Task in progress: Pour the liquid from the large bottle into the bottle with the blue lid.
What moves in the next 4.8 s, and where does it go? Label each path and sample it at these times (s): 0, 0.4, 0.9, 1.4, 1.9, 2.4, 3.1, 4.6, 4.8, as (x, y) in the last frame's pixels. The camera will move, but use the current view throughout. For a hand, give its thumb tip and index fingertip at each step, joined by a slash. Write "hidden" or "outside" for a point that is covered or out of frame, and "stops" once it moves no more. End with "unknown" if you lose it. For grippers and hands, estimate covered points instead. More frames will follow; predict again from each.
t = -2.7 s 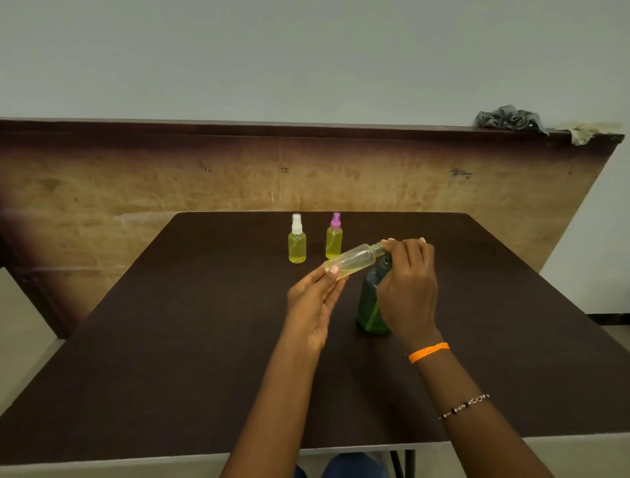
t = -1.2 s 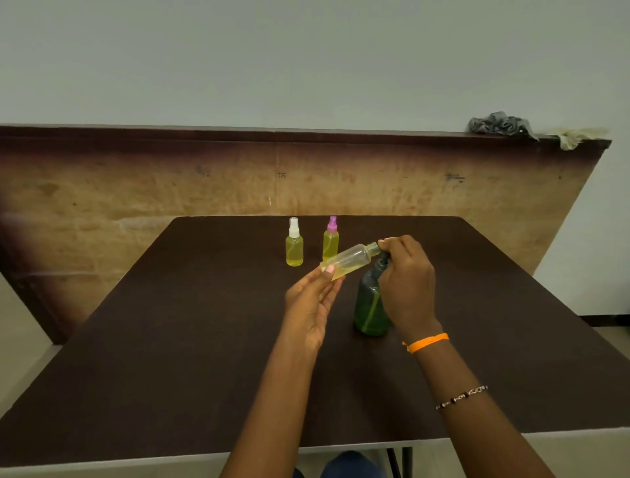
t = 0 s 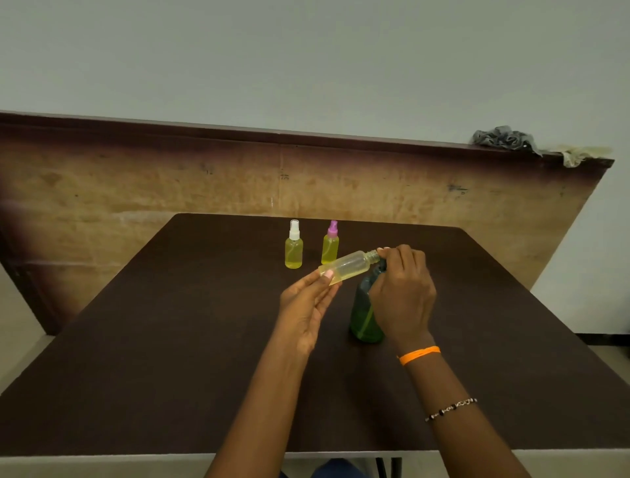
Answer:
right hand: (391, 264)/(386, 256) (378, 281)/(384, 258) (386, 292)/(384, 255) (385, 287)/(385, 255) (387, 289)/(385, 255) (388, 291)/(386, 255) (394, 278)/(388, 256) (394, 267)/(387, 258) (390, 275)/(385, 254)

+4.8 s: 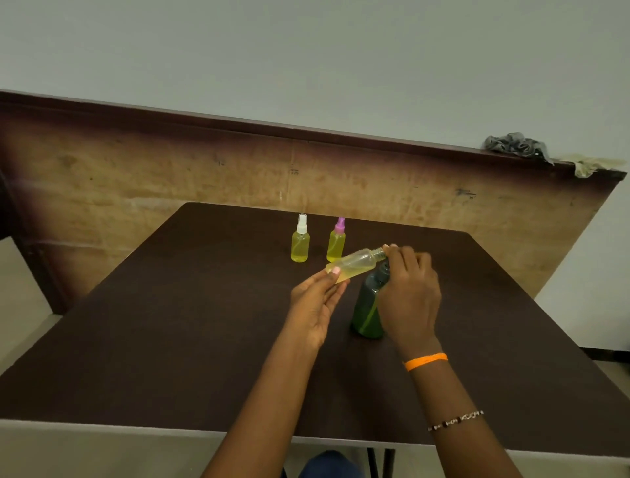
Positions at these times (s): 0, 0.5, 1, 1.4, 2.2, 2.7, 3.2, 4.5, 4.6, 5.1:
right hand: (396, 272)/(391, 251) (395, 272)/(391, 251) (395, 275)/(392, 252) (397, 263)/(392, 249) (395, 277)/(392, 257) (393, 276)/(391, 254) (388, 291)/(390, 254) (387, 289)/(391, 253) (387, 296)/(390, 256) (390, 286)/(391, 252)

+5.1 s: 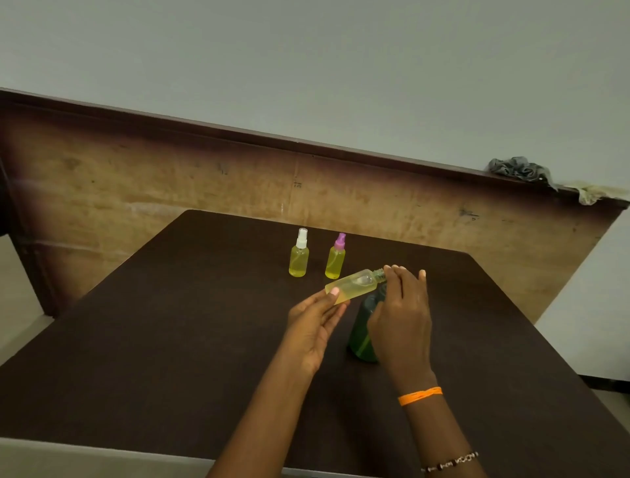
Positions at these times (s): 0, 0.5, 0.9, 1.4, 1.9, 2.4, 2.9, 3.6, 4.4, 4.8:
right hand: (389, 308)/(390, 274) (395, 312)/(390, 275) (398, 300)/(393, 271) (394, 310)/(392, 274) (403, 286)/(393, 267) (395, 294)/(390, 271) (406, 283)/(392, 267) (399, 285)/(390, 268) (401, 282)/(392, 274) (395, 288)/(393, 277)

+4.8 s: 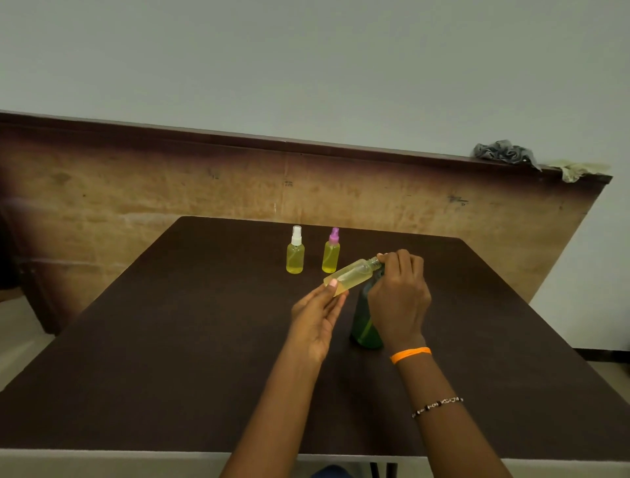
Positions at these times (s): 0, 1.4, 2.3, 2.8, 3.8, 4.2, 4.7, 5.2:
left hand: (339, 283)/(339, 280) (339, 284)/(340, 281) (342, 287)/(343, 284) (342, 287)/(342, 285) (344, 288)/(344, 286) (343, 289)/(346, 290) (340, 295)/(352, 304) (345, 293)/(362, 301)
right hand: (389, 275)/(386, 265) (386, 283)/(386, 264) (393, 273)/(389, 263) (391, 282)/(389, 263) (383, 291)/(386, 262) (385, 288)/(387, 260) (390, 279)/(389, 252) (424, 296)/(425, 259)

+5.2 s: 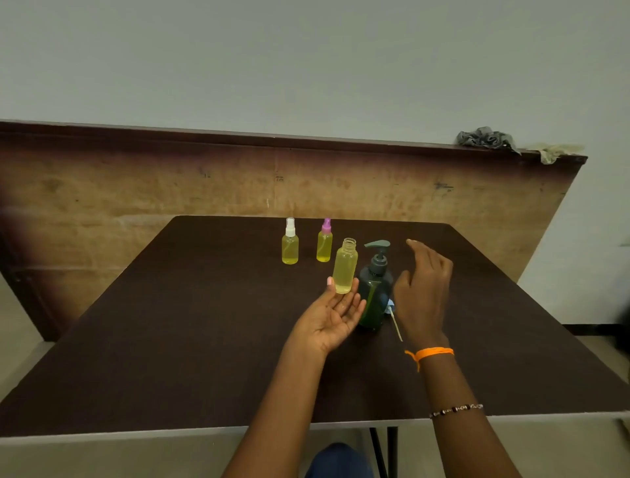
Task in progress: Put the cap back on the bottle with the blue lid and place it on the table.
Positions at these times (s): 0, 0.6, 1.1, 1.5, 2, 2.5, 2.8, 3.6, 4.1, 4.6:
small clear plastic bottle: (345, 266) (338, 267) (339, 262) (343, 260) (338, 256) (338, 254) (346, 256) (330, 232) (333, 231) (335, 231)
blue spray cap with dip tube: (391, 309) (391, 309) (410, 278) (412, 206) (382, 168) (343, 212) (353, 208) (333, 179) (339, 177) (337, 174)
left hand: (339, 277)/(355, 283) (333, 277)/(351, 282) (332, 272)/(345, 276) (335, 270)/(347, 275) (331, 266)/(345, 272) (331, 262)/(349, 273) (334, 271)/(352, 273) (322, 251)/(333, 246) (327, 253)/(326, 247) (328, 249)/(338, 247)
right hand: (412, 275)/(412, 240) (396, 315)/(382, 301) (410, 281)/(417, 276) (412, 213)/(418, 194) (382, 175)/(394, 151) (341, 220)/(336, 196) (352, 221)/(346, 196) (342, 194)/(328, 175) (326, 195)/(330, 172) (347, 185)/(329, 167)

